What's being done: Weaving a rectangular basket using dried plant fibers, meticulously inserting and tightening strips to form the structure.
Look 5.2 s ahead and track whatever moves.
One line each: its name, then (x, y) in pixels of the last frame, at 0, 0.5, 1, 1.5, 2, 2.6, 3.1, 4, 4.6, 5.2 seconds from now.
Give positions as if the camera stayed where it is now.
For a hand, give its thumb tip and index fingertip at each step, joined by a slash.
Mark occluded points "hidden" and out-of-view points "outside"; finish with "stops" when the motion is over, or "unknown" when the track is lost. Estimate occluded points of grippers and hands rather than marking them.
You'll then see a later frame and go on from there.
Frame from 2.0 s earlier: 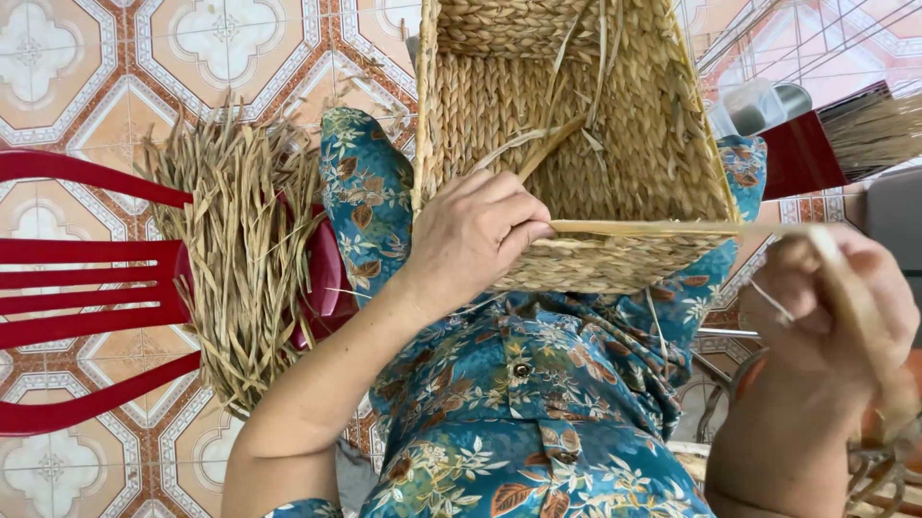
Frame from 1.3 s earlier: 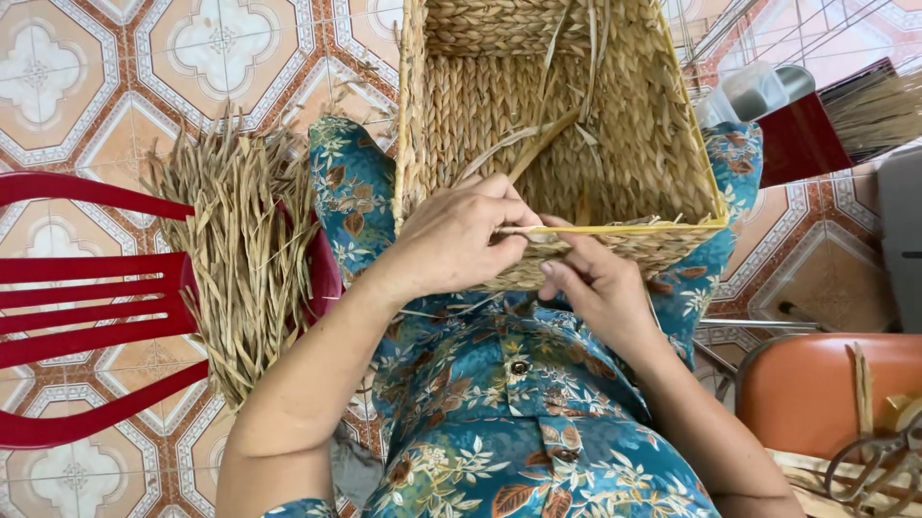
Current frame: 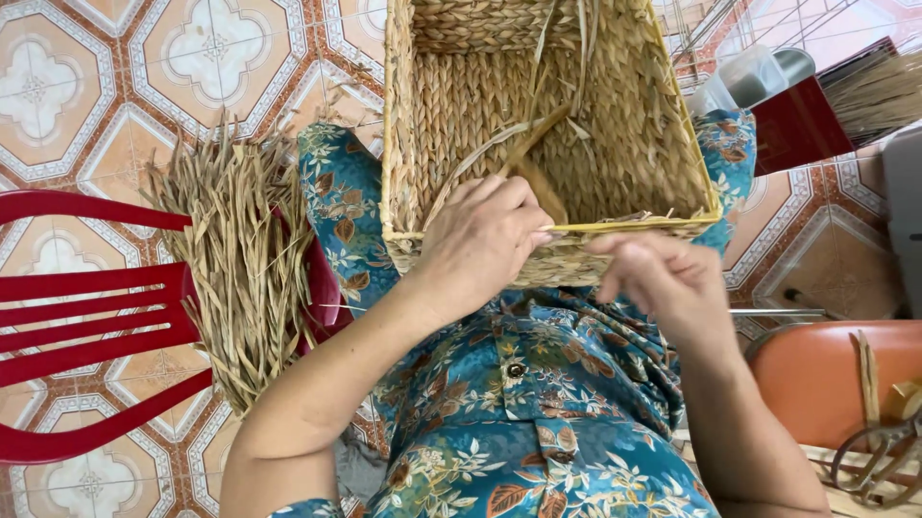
flat dried fiber strip: (545, 194) (563, 256) (649, 296) (639, 125) (562, 248) (598, 287) (671, 200) (567, 250) (611, 317) (647, 206)
left hand: (550, 242)/(538, 231) (538, 247)/(540, 224) (537, 236)/(541, 221) (557, 242)/(562, 223) (560, 242)/(547, 250) (551, 243)/(562, 219) (554, 240)/(595, 214) (566, 229)/(579, 210) (560, 244)/(573, 225) (566, 237)/(597, 207)
right hand: (637, 247)/(612, 232) (584, 273)/(575, 270) (683, 308)/(659, 317) (699, 214)/(634, 207) (564, 281)/(569, 241) (609, 302)/(605, 297) (711, 203)/(629, 181) (562, 282)/(578, 247) (607, 298)/(595, 299) (675, 199)/(625, 176)

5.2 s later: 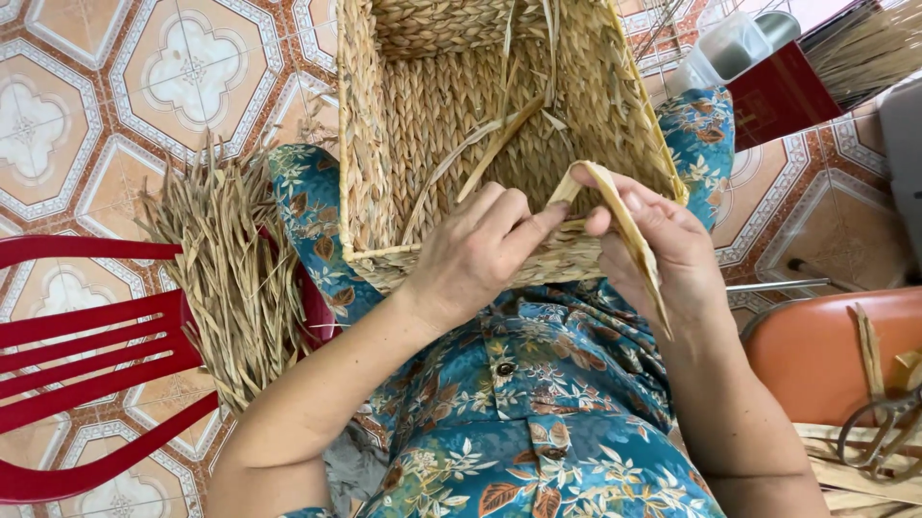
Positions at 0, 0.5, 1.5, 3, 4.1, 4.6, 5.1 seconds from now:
rectangular woven basket: (501, 144) (498, 145) (497, 145) (491, 146) (505, 132) (525, 133) (509, 145)
flat dried fiber strip: (612, 199) (546, 231) (583, 281) (604, 164) (578, 296) (594, 299) (576, 298)
large metal scissors: (890, 420) (890, 420) (890, 420) (890, 420) (890, 420) outside outside
left hand: (533, 238)/(560, 205) (547, 233)/(541, 213) (543, 254)/(556, 219) (570, 240)/(562, 208) (579, 172)/(581, 173) (608, 194)/(609, 190) (598, 187)/(593, 182)
right hand: (640, 189)/(591, 169) (584, 273)/(577, 246) (598, 277)/(599, 263) (620, 151)/(608, 141) outside (884, 419)/outside outside

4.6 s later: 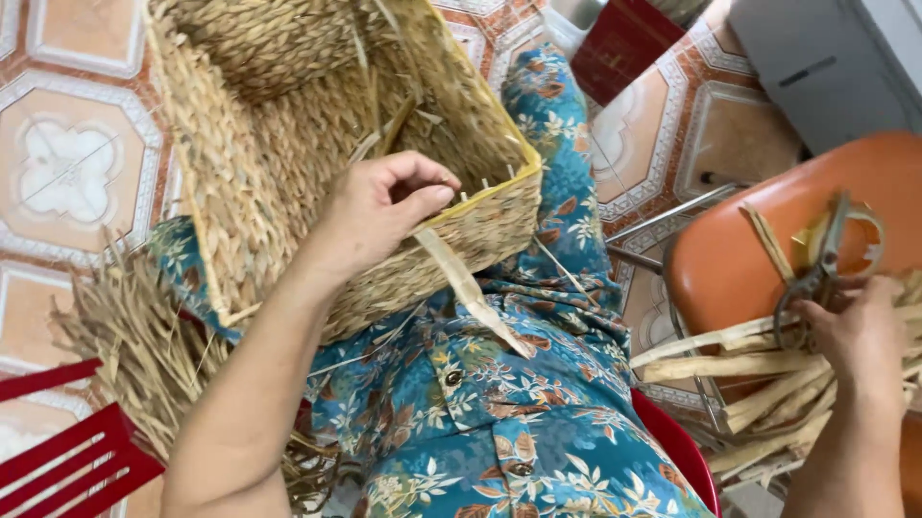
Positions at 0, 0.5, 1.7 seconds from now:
rectangular woven basket: (346, 161) (339, 176) (330, 173)
flat dried fiber strip: (473, 295) (454, 301) (439, 308)
large metal scissors: (824, 270) (763, 256) (769, 179)
left hand: (448, 194)/(452, 189) (435, 191)/(433, 186) (390, 186)/(395, 163)
right hand: (794, 305)/(838, 292) (795, 310)/(801, 243) (791, 206)/(817, 181)

